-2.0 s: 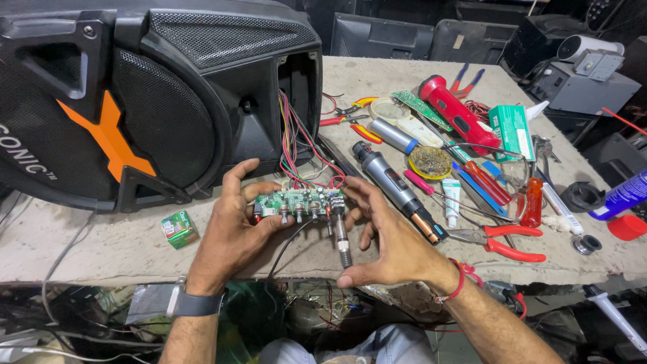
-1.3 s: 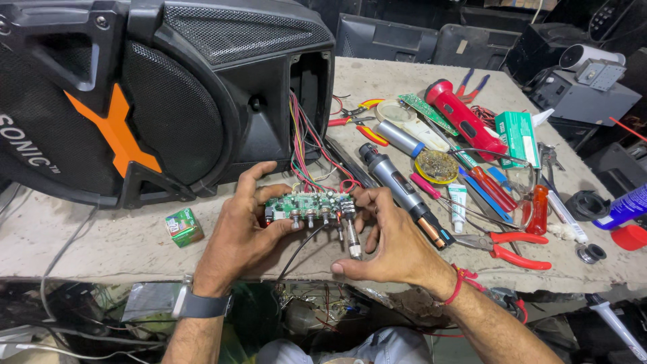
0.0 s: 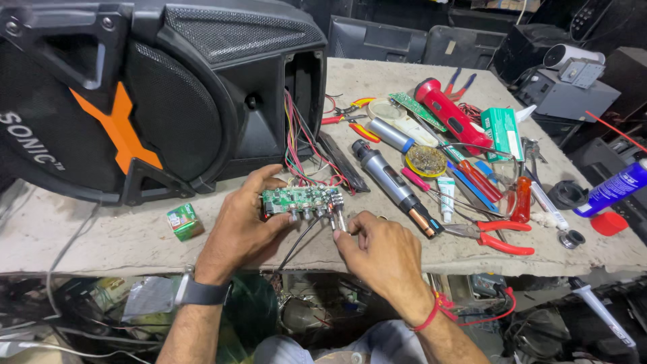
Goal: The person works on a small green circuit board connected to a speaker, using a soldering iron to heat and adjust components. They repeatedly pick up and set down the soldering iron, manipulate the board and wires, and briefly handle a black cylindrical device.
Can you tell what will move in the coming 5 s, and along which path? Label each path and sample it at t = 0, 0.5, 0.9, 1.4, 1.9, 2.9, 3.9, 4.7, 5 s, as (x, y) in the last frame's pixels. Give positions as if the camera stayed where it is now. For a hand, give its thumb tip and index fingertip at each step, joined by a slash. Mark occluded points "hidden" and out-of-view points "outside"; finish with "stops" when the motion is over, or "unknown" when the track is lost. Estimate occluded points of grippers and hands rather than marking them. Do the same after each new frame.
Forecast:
green circuit board with knobs: (301, 199) (327, 188) (326, 189) (322, 196) (304, 197) stops
black and grey cylindrical wireless microphone: (395, 187) (395, 187) (395, 187) (395, 187) (385, 173) outside (392, 301) outside outside
metal audio jack plug: (341, 221) (349, 210) (345, 208) (349, 228) stops
left hand: (292, 219)/(278, 167) (310, 213)/(334, 147) (313, 213)/(331, 141) (321, 220)/(320, 135) (297, 225)/(261, 145) (277, 229)/(237, 187) (275, 228)/(233, 184) (274, 230)/(234, 185) (280, 234)/(246, 180)
right hand: (338, 236)/(353, 234) (352, 215)/(352, 222) (353, 213)/(345, 226) (376, 216)/(381, 219) (379, 194)/(408, 189) outside/(432, 363) (411, 326)/(378, 311) outside outside

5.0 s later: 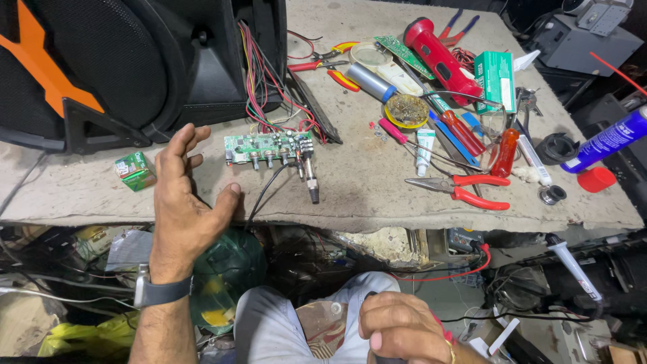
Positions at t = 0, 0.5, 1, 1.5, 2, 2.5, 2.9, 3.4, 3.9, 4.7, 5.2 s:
black and grey cylindrical wireless microphone: (388, 359) (395, 357) (391, 345) (409, 247) (423, 169) (378, 150) (383, 150) stops
metal audio jack plug: (311, 181) (311, 181) (311, 181) (311, 181) (311, 181) (311, 181) (311, 181) (308, 164) (300, 168) stops
left hand: (235, 187)/(189, 124) (268, 179)/(238, 107) (266, 168)/(247, 100) (258, 169)/(246, 98) (246, 168)/(237, 93) (243, 165)/(224, 90) (252, 164)/(218, 90) (258, 166)/(217, 90) (250, 166)/(210, 88) (245, 167)/(208, 87) (244, 167)/(209, 86)
right hand: (398, 362)/(380, 340) (379, 351)/(386, 335) (358, 335)/(387, 321) (340, 329)/(372, 317) (409, 195)/(424, 167) (373, 157)/(392, 139) (329, 171)/(339, 166) (310, 166)/(318, 148) (300, 161)/(315, 138) (299, 165)/(314, 130) (296, 168)/(311, 136)

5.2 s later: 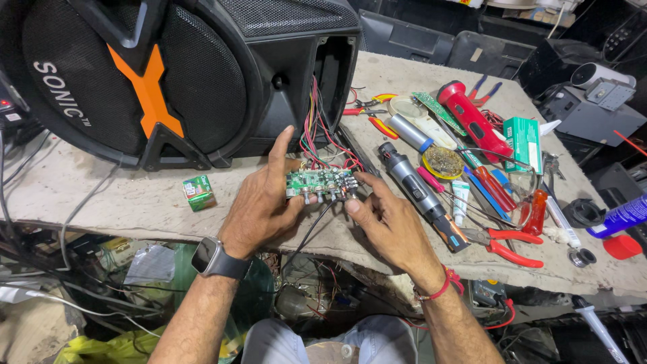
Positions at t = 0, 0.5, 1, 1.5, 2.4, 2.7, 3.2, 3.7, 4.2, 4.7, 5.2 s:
metal audio jack plug: (352, 207) (359, 217) (362, 216) (354, 203) (352, 202) (354, 203) hidden hidden hidden (360, 208) (359, 215)
left hand: (298, 198)/(285, 126) (302, 198)/(286, 127) (304, 199)/(285, 126) (312, 199)/(285, 126) (315, 199)/(289, 127) (312, 200)/(290, 126) stops
right hand: (349, 205)/(359, 175) (372, 196)/(374, 184) (381, 196)/(374, 202) (356, 196)/(354, 198) (355, 199)/(357, 191) (358, 198)/(365, 187) (312, 206)/(323, 200) (310, 207)/(317, 204) (308, 210)/(317, 203) (328, 213)/(354, 179) (324, 218)/(350, 195)

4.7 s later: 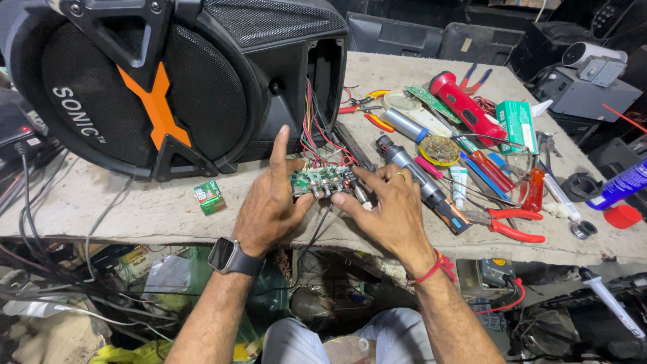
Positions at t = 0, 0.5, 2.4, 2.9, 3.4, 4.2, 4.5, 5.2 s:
green circuit board with knobs: (322, 181) (325, 179) hidden hidden hidden (292, 187) stops
metal audio jack plug: (363, 198) (363, 203) (363, 203) (363, 203) (363, 203) (329, 212) (327, 206) (335, 208)
right hand: (333, 205)/(356, 171) (329, 209)/(352, 185) (334, 205)/(337, 189) (373, 214)/(379, 197) (458, 305)/(468, 285) (321, 231)/(338, 180) (316, 223)/(334, 176) (320, 223)/(337, 178)

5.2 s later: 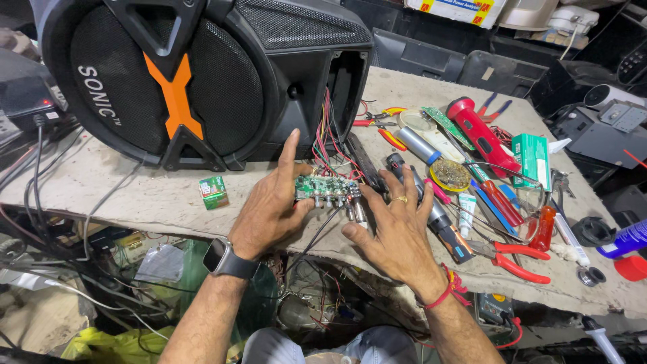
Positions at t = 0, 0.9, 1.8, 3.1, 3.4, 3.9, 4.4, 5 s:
metal audio jack plug: (361, 215) hidden (361, 214) (360, 213) (364, 211) (366, 202) (367, 202) (364, 221)
left hand: (310, 205)/(290, 130) (319, 203)/(284, 131) (314, 203)/(288, 129) (311, 202)/(292, 133) (311, 201)/(292, 134) (311, 202)/(298, 144) (313, 200)/(302, 164) (309, 201)/(300, 150)
right hand: (344, 229)/(364, 187) (322, 203)/(331, 207) (341, 219)/(367, 185) (344, 223)/(366, 188) (361, 217)/(375, 217) (372, 206)/(367, 223) (370, 202)/(369, 217) (374, 203)/(376, 184)

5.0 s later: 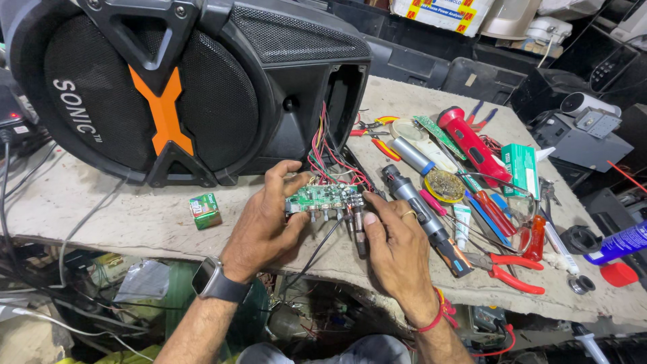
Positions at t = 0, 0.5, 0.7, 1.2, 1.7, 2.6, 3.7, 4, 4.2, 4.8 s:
black and grey cylindrical wireless microphone: (427, 219) (427, 219) (427, 219) (427, 219) (427, 219) (417, 203) (418, 254) (412, 259) (411, 259) outside
left hand: (304, 216)/(294, 164) (304, 216)/(292, 159) (303, 217)/(289, 153) (304, 217)/(291, 153) (308, 217)/(287, 149) (310, 214)/(290, 148) (312, 215)/(284, 147) (312, 215)/(283, 147) (314, 215)/(284, 146) (315, 218)/(290, 153)
right hand: (371, 218)/(372, 197) (379, 217)/(376, 194) (377, 217)/(376, 194) (368, 219)/(369, 195) (329, 256)/(344, 212) (412, 218)/(436, 208) (406, 295)/(411, 264) (395, 301)/(404, 275) (404, 303)/(406, 275) outside

